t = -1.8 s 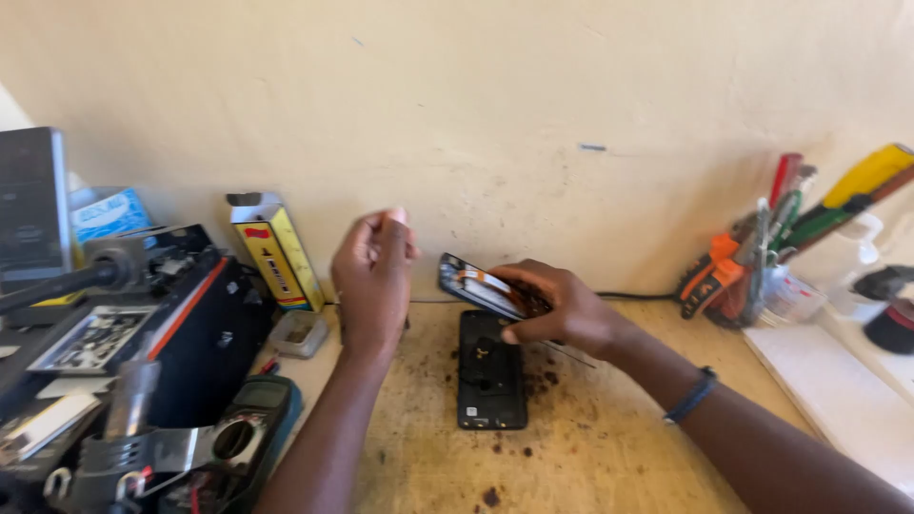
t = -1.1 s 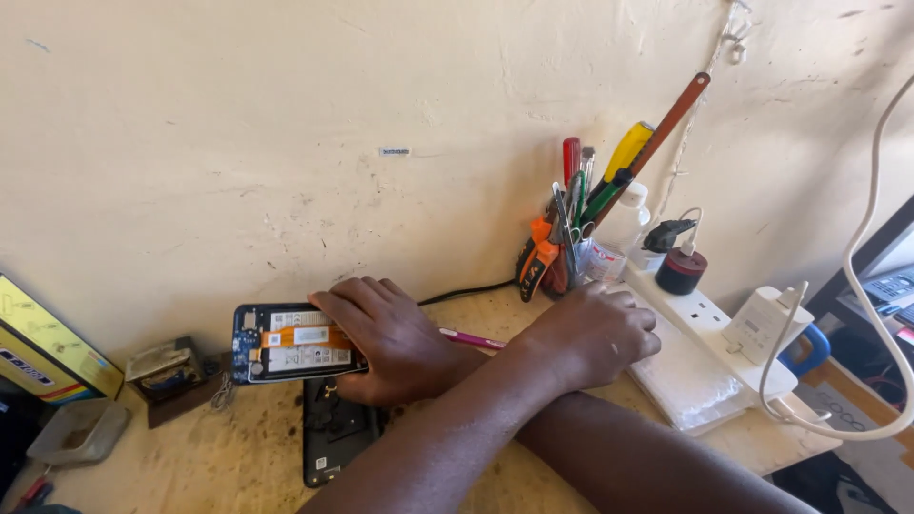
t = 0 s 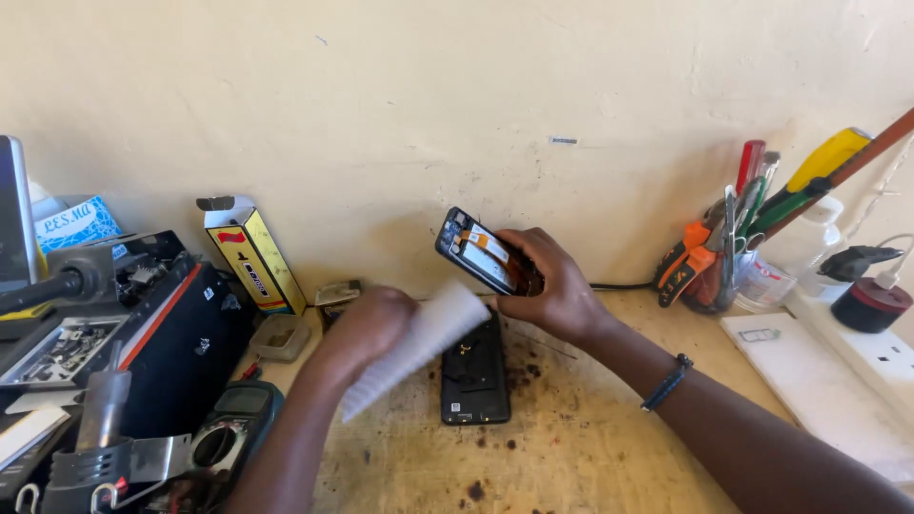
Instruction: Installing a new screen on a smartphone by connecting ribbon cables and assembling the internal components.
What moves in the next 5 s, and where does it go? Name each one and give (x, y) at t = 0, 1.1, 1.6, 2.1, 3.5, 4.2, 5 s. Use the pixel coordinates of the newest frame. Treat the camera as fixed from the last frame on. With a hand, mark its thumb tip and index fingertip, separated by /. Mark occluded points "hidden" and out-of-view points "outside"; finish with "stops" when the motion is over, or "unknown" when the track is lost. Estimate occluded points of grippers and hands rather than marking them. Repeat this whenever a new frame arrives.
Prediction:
opened smartphone with exposed battery: (486, 254) (501, 245) (491, 256) (471, 290) (438, 311) (441, 303) (460, 340)
bubble wrap sheet: (421, 343) (560, 378) (458, 341) (460, 364) stops
left hand: (405, 314)/(421, 322) (554, 322)/(549, 335) (467, 324)/(468, 304) (398, 262)/(398, 267) (462, 323)/(464, 303) (374, 243)/(388, 254) (470, 388)/(453, 318)
right hand: (492, 298)/(496, 230) (519, 296)/(506, 231) (513, 305)/(498, 238) (506, 334)/(484, 267) (476, 277)/(488, 232) (482, 336)/(463, 262) (477, 385)/(456, 310)

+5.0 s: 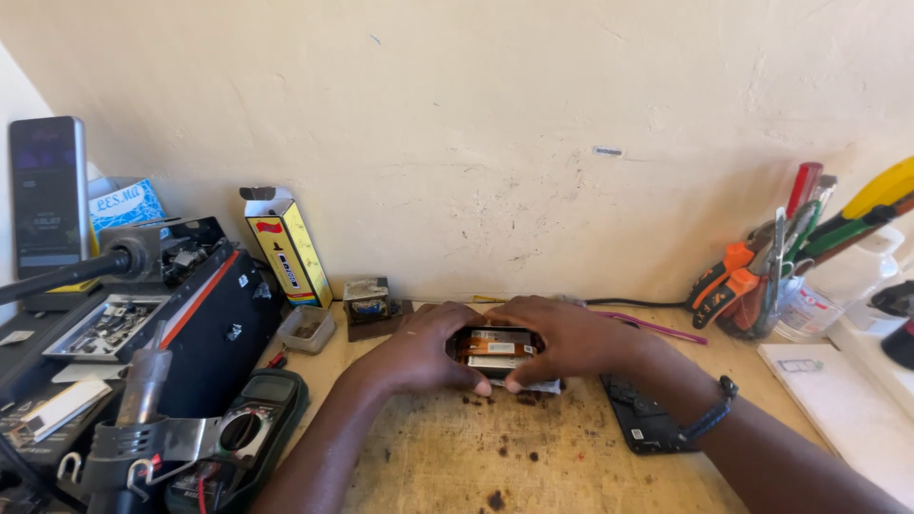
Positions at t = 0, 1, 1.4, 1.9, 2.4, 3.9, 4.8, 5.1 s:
opened smartphone with exposed battery: (497, 347) (498, 347) (498, 347) (498, 347) (506, 354) (506, 363) stops
small black plastic cover plate: hidden hidden hidden (530, 303) (549, 333) hidden hidden hidden
left hand: (495, 396)/(479, 323) (639, 409)/(640, 349) (617, 378)/(622, 350) (521, 323)/(512, 304) (522, 349)/(518, 313) (478, 402)/(503, 331) (478, 404)/(493, 317) (476, 398)/(485, 301)
right hand: (503, 392)/(482, 315) (576, 292)/(561, 293) (571, 285)/(554, 284) (552, 297)/(534, 296) (558, 315)/(545, 305) (541, 359)/(541, 358) (518, 328)/(489, 324) (514, 325)/(479, 321)

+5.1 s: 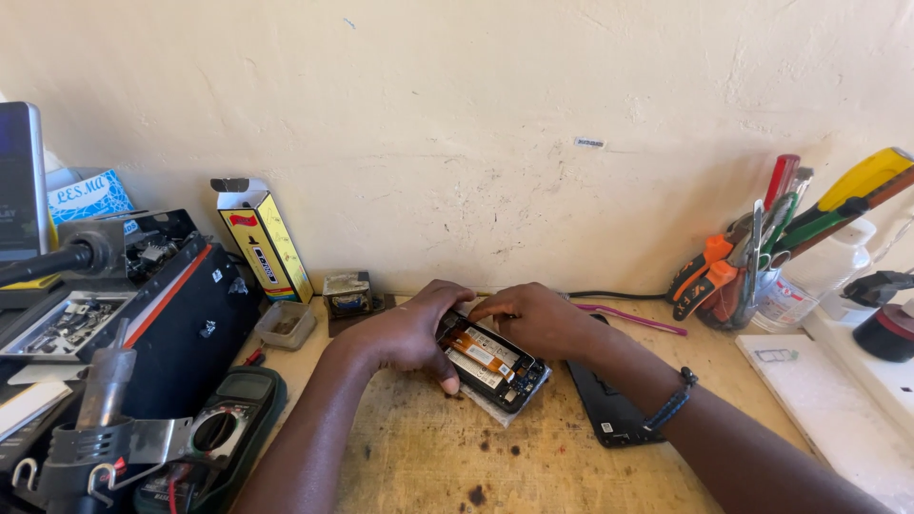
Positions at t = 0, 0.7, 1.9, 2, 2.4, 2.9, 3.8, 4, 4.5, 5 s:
opened smartphone with exposed battery: (484, 357) (486, 357) (481, 358) (481, 358) (483, 358) (480, 356) (465, 359) (479, 366) (472, 360) (465, 360)
small black plastic cover plate: hidden hidden hidden hidden hidden (532, 321) (506, 300) (515, 305) (512, 331) (499, 359)
left hand: (460, 393)/(471, 295) (463, 397)/(481, 311) (465, 388)/(474, 316) (463, 389)/(473, 316) (462, 395)/(474, 317) (483, 337)/(481, 296) (481, 343)/(482, 298) (480, 410)/(503, 327) (463, 394)/(484, 321) (463, 395)/(481, 321)
right hand: (499, 319)/(465, 316) (519, 326)/(491, 334) (556, 346)/(534, 355) (557, 346)/(536, 355) (560, 338)/(537, 354) (540, 309)/(511, 301) (521, 302)/(499, 282) (532, 306)/(510, 286) (523, 326)/(495, 312) (518, 351)/(492, 345)

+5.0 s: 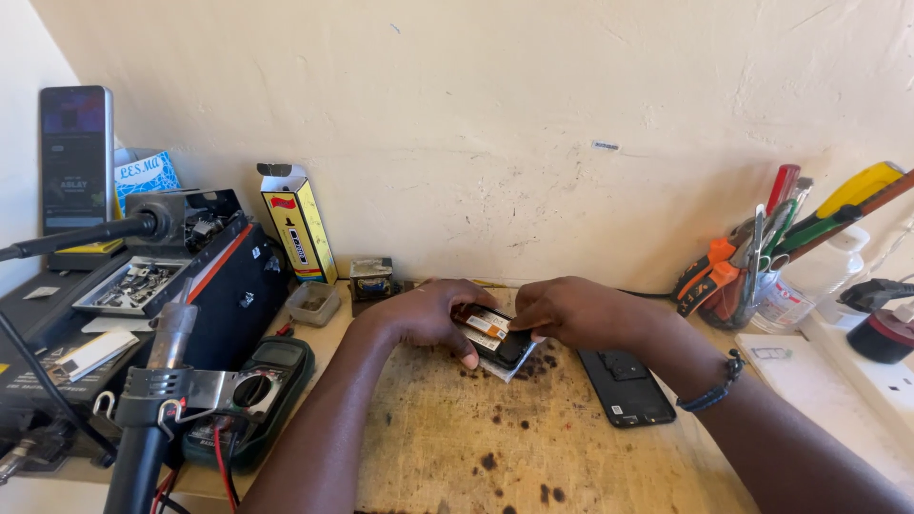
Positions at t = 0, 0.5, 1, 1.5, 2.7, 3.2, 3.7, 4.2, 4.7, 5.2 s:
left hand: (478, 374)/(496, 309) (488, 365)/(497, 305) (509, 367)/(513, 310) stops

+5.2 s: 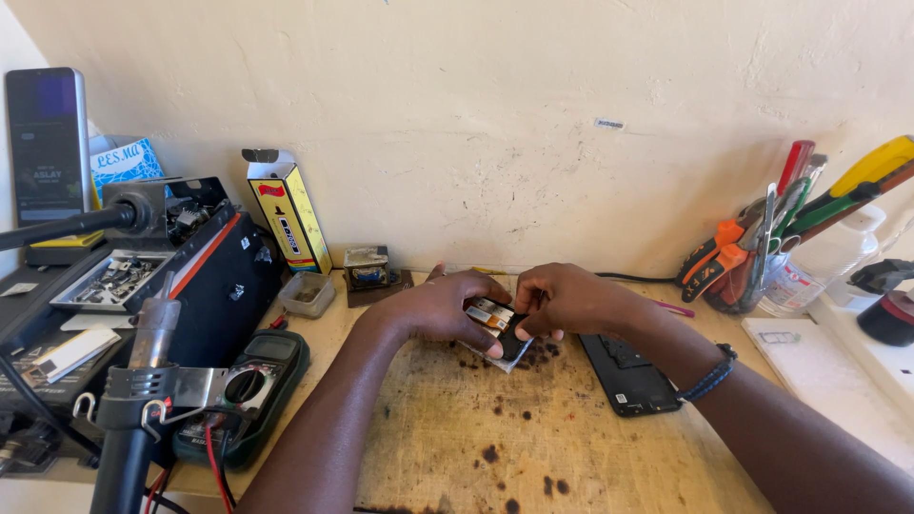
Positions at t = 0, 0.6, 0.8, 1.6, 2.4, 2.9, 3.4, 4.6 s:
left hand: (508, 357)/(513, 303) (514, 352)/(511, 304) (512, 354)/(509, 305) (511, 354)/(510, 304) (511, 354)/(511, 303) (502, 337)/(503, 301) (510, 342)/(508, 300) (500, 369)/(497, 304)

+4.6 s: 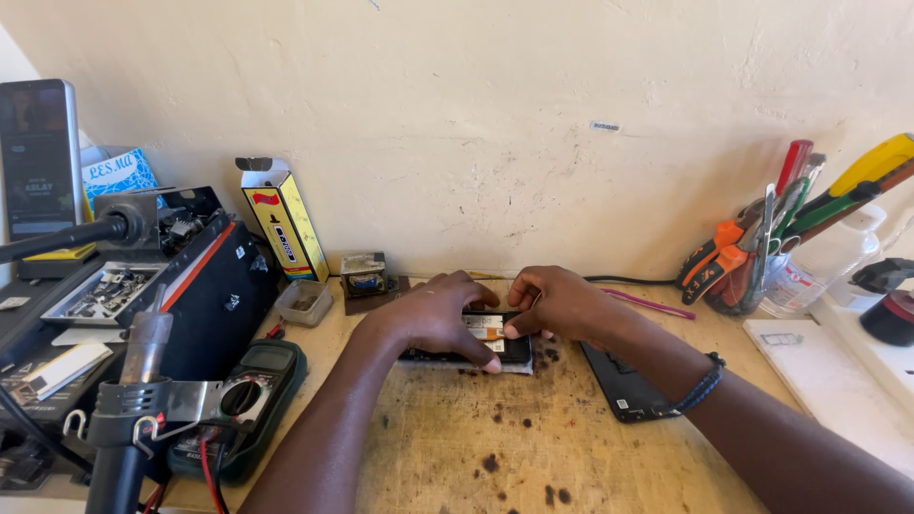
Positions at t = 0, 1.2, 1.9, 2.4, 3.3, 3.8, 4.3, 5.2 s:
opened smartphone with exposed battery: (474, 336) (480, 321) (462, 319) (491, 299) (480, 295) (481, 292) (485, 294) (483, 302)
small black plastic cover plate: (517, 343) (516, 321) (510, 286) (533, 260) (493, 233) (488, 230) (490, 233) (483, 239)
left hand: (497, 376)/(494, 309) (517, 361)/(489, 285) (477, 248)/(476, 267) (475, 272)/(476, 291) (479, 231)/(478, 228) (472, 229)/(465, 226) (475, 231)/(468, 229) (488, 245)/(482, 238)
right hand: (504, 332)/(513, 306) (495, 311)/(507, 295) (496, 283)/(497, 266) (523, 256)/(518, 238) (492, 239)/(487, 214) (512, 239)/(499, 226) (513, 238)/(502, 228) (505, 246)/(497, 234)

